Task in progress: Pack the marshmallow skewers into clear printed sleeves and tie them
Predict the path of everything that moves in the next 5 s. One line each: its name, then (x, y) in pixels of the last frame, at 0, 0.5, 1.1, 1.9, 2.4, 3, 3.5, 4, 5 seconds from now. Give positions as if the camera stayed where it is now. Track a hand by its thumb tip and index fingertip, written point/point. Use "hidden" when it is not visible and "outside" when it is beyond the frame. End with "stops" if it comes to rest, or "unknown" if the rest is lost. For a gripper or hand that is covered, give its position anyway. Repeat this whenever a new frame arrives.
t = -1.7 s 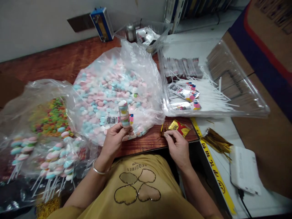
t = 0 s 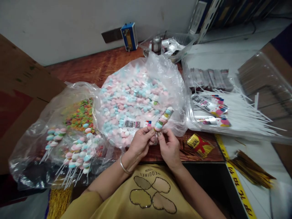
sleeved marshmallow skewer: (163, 120) (167, 123) (169, 155) (159, 133) (108, 146) hidden hidden hidden hidden
gold twist tie: (155, 132) (156, 131) (159, 135) (164, 141) hidden hidden hidden hidden hidden
left hand: (159, 130)/(158, 132) (155, 132)/(157, 129) (157, 134)/(162, 137) (153, 156)/(164, 140) (113, 140)/(114, 137) (67, 207)/(54, 216) (118, 137)/(120, 135) (140, 128)/(141, 123) (136, 121)/(137, 125)
right hand: (158, 133)/(158, 135) (158, 133)/(157, 134) (160, 137)/(161, 140) (163, 145)/(164, 150) (146, 146)/(145, 143) (155, 131)/(155, 129) (147, 122)/(147, 124) (151, 119)/(149, 123) (144, 125)/(150, 133)

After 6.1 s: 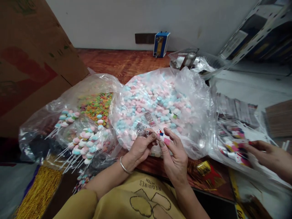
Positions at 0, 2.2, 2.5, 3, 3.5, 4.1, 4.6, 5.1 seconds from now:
clear printed sleeve: (154, 134) (64, 166) (81, 145) (143, 134) (153, 130) (154, 134) (154, 133) (156, 135)
pastel marshmallow skewer: hidden (66, 112) (102, 133) (159, 140) (173, 147) (174, 156) (179, 157) (174, 155)
left hand: (157, 134)/(154, 135) (69, 157)/(82, 158) (85, 140)/(93, 142) (148, 134)/(148, 135) (154, 125)/(155, 124) (157, 131)/(155, 131) (157, 128)/(155, 130) (158, 131)/(156, 132)
right hand: (162, 144)/(158, 139) (76, 115)/(80, 120) (130, 143)/(129, 145) (171, 161)/(166, 164) (191, 181)/(184, 175) (201, 193)/(195, 187) (204, 196)/(199, 189) (198, 191)/(193, 185)

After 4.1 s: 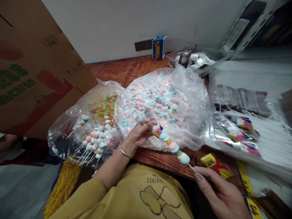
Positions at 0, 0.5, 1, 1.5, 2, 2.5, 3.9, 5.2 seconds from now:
clear printed sleeve: (148, 125) (150, 125) (151, 126) (156, 127) (159, 124) (159, 124) (158, 125) (161, 123)
pastel marshmallow skewer: (172, 145) (177, 147) (172, 146) (170, 142) (169, 139) (169, 137) (166, 136) (167, 132)
left hand: (153, 123)/(152, 124) (154, 121)/(153, 124) (154, 123)/(153, 125) (162, 125)/(160, 127) (165, 126)/(165, 126) (167, 123)/(167, 127) (168, 120)/(166, 121) (171, 122)/(174, 125)
right hand: (196, 177)/(191, 172) (201, 181)/(196, 175) (195, 177)/(191, 172) (187, 168)/(185, 163) (181, 157)/(175, 164) (176, 155)/(173, 154) (174, 152)/(174, 147) (174, 149)/(172, 145)

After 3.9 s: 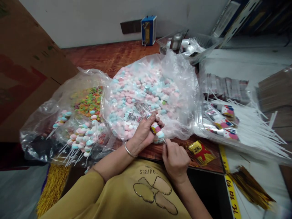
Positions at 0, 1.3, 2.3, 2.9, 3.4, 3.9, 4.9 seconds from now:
clear printed sleeve: (149, 118) (151, 116) (156, 116) (153, 118) (151, 118) (157, 116) (163, 114)
pastel marshmallow skewer: (156, 129) (158, 124) (160, 124) (157, 125) (156, 125) (160, 124) (166, 120)
left hand: (158, 113)/(157, 114) (161, 114)/(164, 117) (163, 114)/(164, 119) (156, 106)/(156, 112) (153, 104)/(154, 110) (159, 111)/(161, 114) (168, 118)/(167, 117)
right hand: (165, 143)/(164, 139) (165, 141)/(163, 137) (165, 139)/(161, 144) (163, 141)/(159, 141) (162, 143)/(159, 136) (167, 137)/(161, 143) (170, 137)/(169, 133)

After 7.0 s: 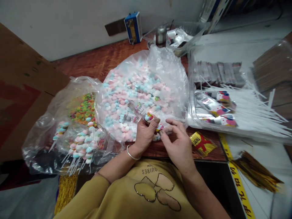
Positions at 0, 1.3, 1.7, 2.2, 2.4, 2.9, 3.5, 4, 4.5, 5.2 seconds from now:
clear printed sleeve: (148, 117) (145, 117) (148, 113) (159, 114) (158, 117) (158, 116) (142, 117) (149, 126) (148, 122) (174, 136)
pastel marshmallow skewer: (154, 123) (155, 123) (152, 119) (159, 114) (158, 117) (158, 116) (142, 117) (149, 126) (148, 122) (174, 136)
gold twist tie: hidden hidden hidden hidden hidden hidden hidden hidden (178, 144) (161, 142)
left hand: (160, 117)/(155, 122) (151, 112)/(152, 116) (156, 111)/(157, 115) (168, 126)/(174, 137) (169, 128)/(170, 141) (165, 129)/(165, 133) (154, 134)/(150, 136) (149, 136)/(149, 138) (147, 133)/(149, 136) (154, 140)/(161, 136)
right hand: (164, 130)/(163, 133) (170, 137)/(171, 129) (161, 142)/(157, 146) (167, 135)/(164, 140) (167, 136)/(169, 126) (167, 139)/(163, 134) (170, 149)/(166, 151) (177, 149)/(179, 154) (179, 150)/(178, 153) (159, 146)/(162, 150)

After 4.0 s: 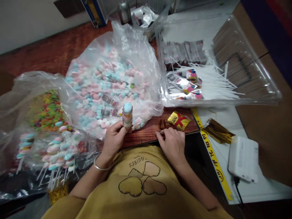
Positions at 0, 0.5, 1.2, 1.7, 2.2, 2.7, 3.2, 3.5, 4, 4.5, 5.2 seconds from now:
clear printed sleeve: (128, 116) (126, 112) (152, 120) (148, 114) (145, 113) (143, 111) (149, 114) (153, 114) (150, 111) (152, 112) (151, 110)
pastel marshmallow skewer: (128, 116) (126, 112) (152, 120) (148, 114) (145, 113) (143, 111) (149, 114) (153, 114) (150, 111) (152, 112) (151, 110)
gold twist tie: hidden (159, 127) (142, 129) (139, 127) (138, 127) (139, 125) stops
left hand: (130, 126)/(130, 128) (127, 123)/(130, 126) (135, 128)/(141, 123) (140, 125)/(141, 126) (138, 126)/(140, 125) (140, 126)/(140, 126) (140, 124)/(144, 125) (141, 128)/(148, 119) (139, 124)/(141, 123) (140, 128)/(143, 123) (138, 125)/(141, 124)
right hand: (159, 131)/(162, 136) (160, 132)/(160, 135) (140, 133)/(144, 136) (145, 129)/(146, 130) (140, 129)/(139, 128) (144, 127)/(144, 131) (139, 127)/(141, 128) (141, 125)/(143, 126) (143, 125)/(145, 130) (144, 127)/(146, 131) (141, 125)/(141, 127)

